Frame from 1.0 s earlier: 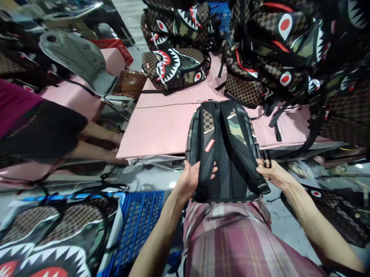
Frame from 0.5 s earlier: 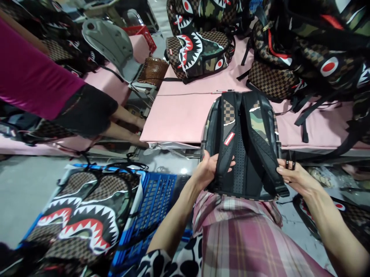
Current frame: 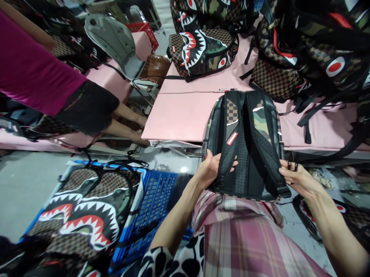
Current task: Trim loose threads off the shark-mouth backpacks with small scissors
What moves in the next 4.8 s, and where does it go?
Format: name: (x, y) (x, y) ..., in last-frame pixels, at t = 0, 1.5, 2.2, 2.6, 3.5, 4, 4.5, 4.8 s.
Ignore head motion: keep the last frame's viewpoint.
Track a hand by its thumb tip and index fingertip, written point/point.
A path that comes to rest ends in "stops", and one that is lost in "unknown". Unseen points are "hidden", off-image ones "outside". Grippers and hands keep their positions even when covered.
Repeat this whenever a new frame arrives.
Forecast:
checkered camo backpack with black padded back: (245, 145) (262, 102) (297, 144) (310, 149) (310, 150) (304, 150) stops
small black thread snips: (293, 163) (297, 86) (339, 81) outside outside outside (362, 83) (369, 80)
left hand: (210, 148)/(234, 153) (266, 27)/(262, 33) (325, 57)/(317, 68) (352, 48)/(359, 11) (338, 86)/(336, 91) (321, 78)/(314, 89) (319, 80)/(314, 90) (323, 79)/(319, 89)
right hand: (277, 170)/(277, 170) (300, 83)/(289, 77) (334, 78)/(325, 86) outside/(366, 86) outside/(366, 97) outside/(359, 91) (364, 88)/(348, 91) outside/(356, 89)

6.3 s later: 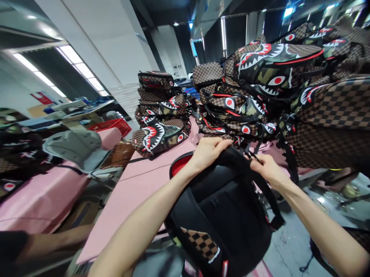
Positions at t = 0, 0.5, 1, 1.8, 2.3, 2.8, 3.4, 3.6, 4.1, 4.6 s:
checkered camo backpack with black padded back: (221, 212) (220, 212) (215, 208) (215, 212) (221, 211) (198, 233) (202, 227) (197, 227) (205, 218) (205, 214)
small black thread snips: (254, 158) (264, 188) (264, 192) (275, 181) (249, 210) (232, 175) (166, 160) (168, 171) (183, 149) (207, 152)
left hand: (232, 141)/(219, 155) (212, 139)/(208, 146) (199, 143)/(197, 149) (201, 144)/(199, 151) (191, 192)/(176, 173) (143, 199)/(137, 170) (145, 196)/(147, 174) (141, 204)/(154, 204) (151, 217)/(166, 214) (164, 205)/(177, 206)
right hand: (242, 161)/(239, 163) (256, 194)/(267, 200) (256, 200)/(263, 205) (278, 177)/(267, 181) (258, 203)/(244, 190) (233, 177)/(222, 171) (160, 174)/(157, 174) (161, 182)/(164, 183) (172, 158)/(181, 157) (199, 154)/(197, 155)

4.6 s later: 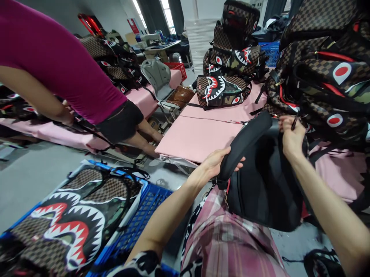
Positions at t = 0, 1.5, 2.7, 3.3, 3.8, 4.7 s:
checkered camo backpack with black padded back: (265, 175) (268, 175) (263, 183) (264, 184) (268, 185) (271, 186)
small black thread snips: (294, 123) (272, 132) (279, 178) (277, 179) (291, 169) (297, 162)
left hand: (230, 148)/(241, 155) (231, 162)/(236, 158) (257, 163)/(255, 167) (270, 160)/(269, 162) (267, 157)/(269, 159) (268, 160)/(268, 163)
right hand: (282, 121)/(276, 121) (277, 135)/(269, 131) (286, 180)/(276, 178) (285, 174)/(279, 176) (294, 170)/(280, 162) (292, 164)/(289, 154)

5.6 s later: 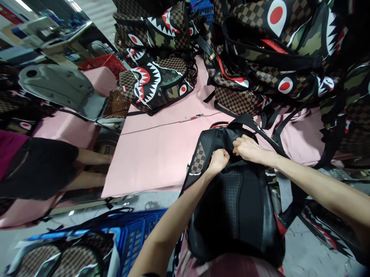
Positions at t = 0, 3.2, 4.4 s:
checkered camo backpack with black padded back: (235, 194) (203, 216) (197, 213)
small black thread snips: hidden (225, 215) (233, 251)
left hand: (227, 157)/(229, 159) (187, 228)/(187, 249) outside/(182, 266)

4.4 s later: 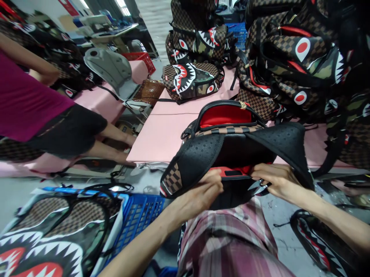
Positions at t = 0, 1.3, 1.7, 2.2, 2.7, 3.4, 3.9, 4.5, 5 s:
checkered camo backpack with black padded back: (234, 159) (233, 155) (228, 150) (231, 154) (235, 159) (238, 160) (239, 162) stops
small black thread snips: (258, 185) (239, 123) (211, 170) (236, 191) (266, 218) (234, 219) (307, 211) (297, 207) (294, 205)
left hand: (217, 193)/(220, 191) (206, 132)/(209, 124) (196, 152)/(197, 146) (202, 191)/(199, 183) unknown
right hand: (264, 180)/(253, 182) (240, 123)/(237, 119) (219, 172)/(206, 171) unknown

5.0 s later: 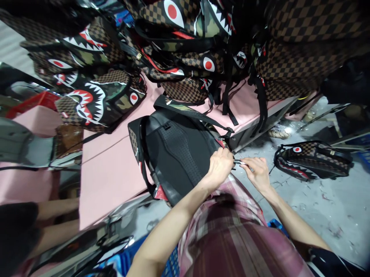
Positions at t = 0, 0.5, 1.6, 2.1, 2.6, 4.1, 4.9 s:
small black thread snips: (240, 163) (250, 161) (241, 162) (250, 161) (228, 163) (234, 162) (225, 164)
left hand: (231, 159)/(230, 160) (239, 180)/(236, 182) (232, 160)/(231, 161) (226, 173)/(222, 171) (214, 162)/(213, 165) (212, 179)/(209, 190) (215, 162)/(214, 165)
right hand: (241, 165)/(240, 162) (247, 163)/(246, 161) (242, 164)/(239, 161) (246, 164)/(245, 160) (229, 165)/(227, 162) (230, 164)/(228, 162) (227, 165)/(226, 162)

